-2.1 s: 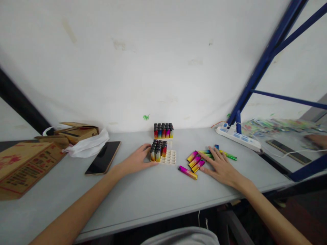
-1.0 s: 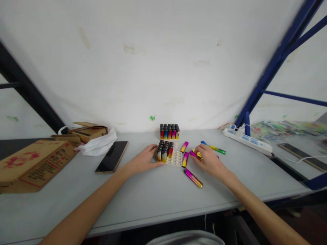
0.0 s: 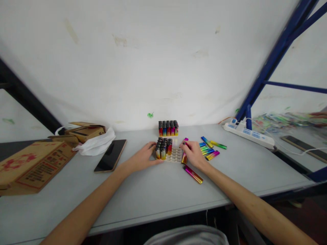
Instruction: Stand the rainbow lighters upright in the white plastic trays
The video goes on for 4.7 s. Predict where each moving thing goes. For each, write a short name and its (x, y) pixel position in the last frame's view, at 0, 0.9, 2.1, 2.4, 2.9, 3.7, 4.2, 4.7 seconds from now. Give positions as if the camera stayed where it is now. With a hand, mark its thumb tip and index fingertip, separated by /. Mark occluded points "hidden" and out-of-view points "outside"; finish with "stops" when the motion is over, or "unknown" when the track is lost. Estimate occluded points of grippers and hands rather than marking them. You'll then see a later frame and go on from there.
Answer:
pink and gold lighter: (184, 145) (173, 149) (169, 151) (169, 151) (169, 151) (169, 151) (169, 151) hidden
blue and gold lighter: (206, 142) (206, 142) (206, 138) (203, 133) (184, 145) (184, 147) (181, 147) (172, 152)
right hand: (181, 145)/(186, 152) (171, 150)/(175, 153) (204, 138)/(205, 135) (199, 133)/(198, 132) (180, 137)/(182, 149) (180, 140)/(185, 152) (180, 139)/(176, 147) (172, 152)/(176, 153)

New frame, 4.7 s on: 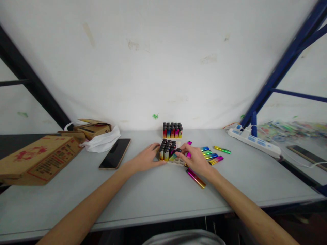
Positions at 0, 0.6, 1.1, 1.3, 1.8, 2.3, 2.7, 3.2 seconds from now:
blue and gold lighter: (204, 149) (202, 145) (201, 143) (196, 140) (189, 144) (192, 147) (189, 145) (181, 148)
right hand: (176, 154)/(179, 155) (189, 144)/(188, 147) (200, 144)/(199, 145) (196, 140)/(194, 139) (188, 139)/(189, 147) (186, 146)/(190, 154) (184, 143)/(186, 150) (180, 145)/(185, 152)

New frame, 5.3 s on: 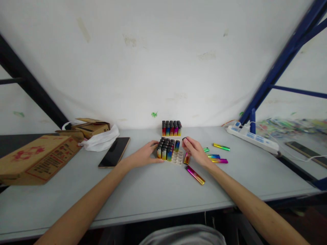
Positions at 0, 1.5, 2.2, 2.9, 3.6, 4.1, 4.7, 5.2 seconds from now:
pink and gold lighter: (187, 159) (187, 159) (187, 156) (190, 140) (192, 146) (184, 150) (177, 151) (176, 150)
green and gold lighter: (221, 146) (221, 146) (221, 146) (221, 146) (221, 146) (221, 146) (221, 146) (216, 139)

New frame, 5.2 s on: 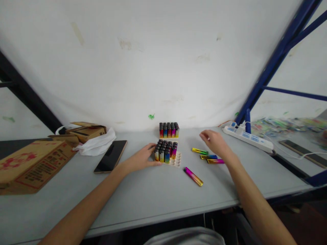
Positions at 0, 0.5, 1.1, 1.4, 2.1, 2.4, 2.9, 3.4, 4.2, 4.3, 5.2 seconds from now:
green and gold lighter: (213, 141) (209, 135) (184, 151) (185, 148) (187, 151) (188, 152) (186, 148) (175, 155) (172, 157) stops
green and gold lighter: (200, 151) (200, 151) (200, 151) (200, 151) (200, 151) (200, 151) (200, 151) (200, 151) (200, 151) (198, 151) (186, 149)
right hand: (200, 137)/(200, 139) (206, 137)/(209, 139) (181, 145)/(183, 153) (180, 145)/(185, 154) (179, 150)/(188, 156) (181, 152)/(188, 157) (180, 147)/(183, 154) (176, 153)/(181, 158) (201, 150)/(202, 149) (201, 151)/(202, 150) (181, 147)/(187, 153)

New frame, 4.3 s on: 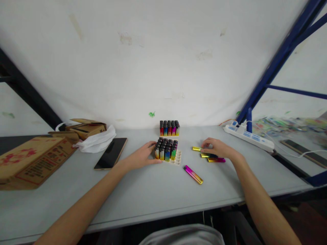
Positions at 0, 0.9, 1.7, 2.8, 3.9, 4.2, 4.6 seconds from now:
green and gold lighter: (200, 149) (187, 147) (188, 147) (175, 144) stops
blue and gold lighter: (209, 156) (209, 156) (209, 156) hidden (185, 141) (188, 144) (188, 146)
right hand: (201, 150)/(202, 149) (181, 146)/(187, 151) (181, 146)/(185, 152) (183, 153)/(185, 157) (184, 138)/(182, 141) (181, 141)/(187, 149) (181, 145)/(188, 152)

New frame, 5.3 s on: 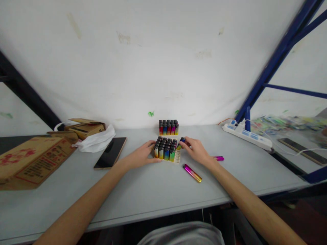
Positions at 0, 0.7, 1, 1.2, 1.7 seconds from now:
pink and gold lighter: (218, 159) (218, 159) (218, 159) (215, 154) (189, 137)
right hand: (180, 142)/(184, 147) (181, 149)/(181, 147) (209, 158)/(206, 154) (212, 156)/(211, 156) (189, 133)/(189, 137)

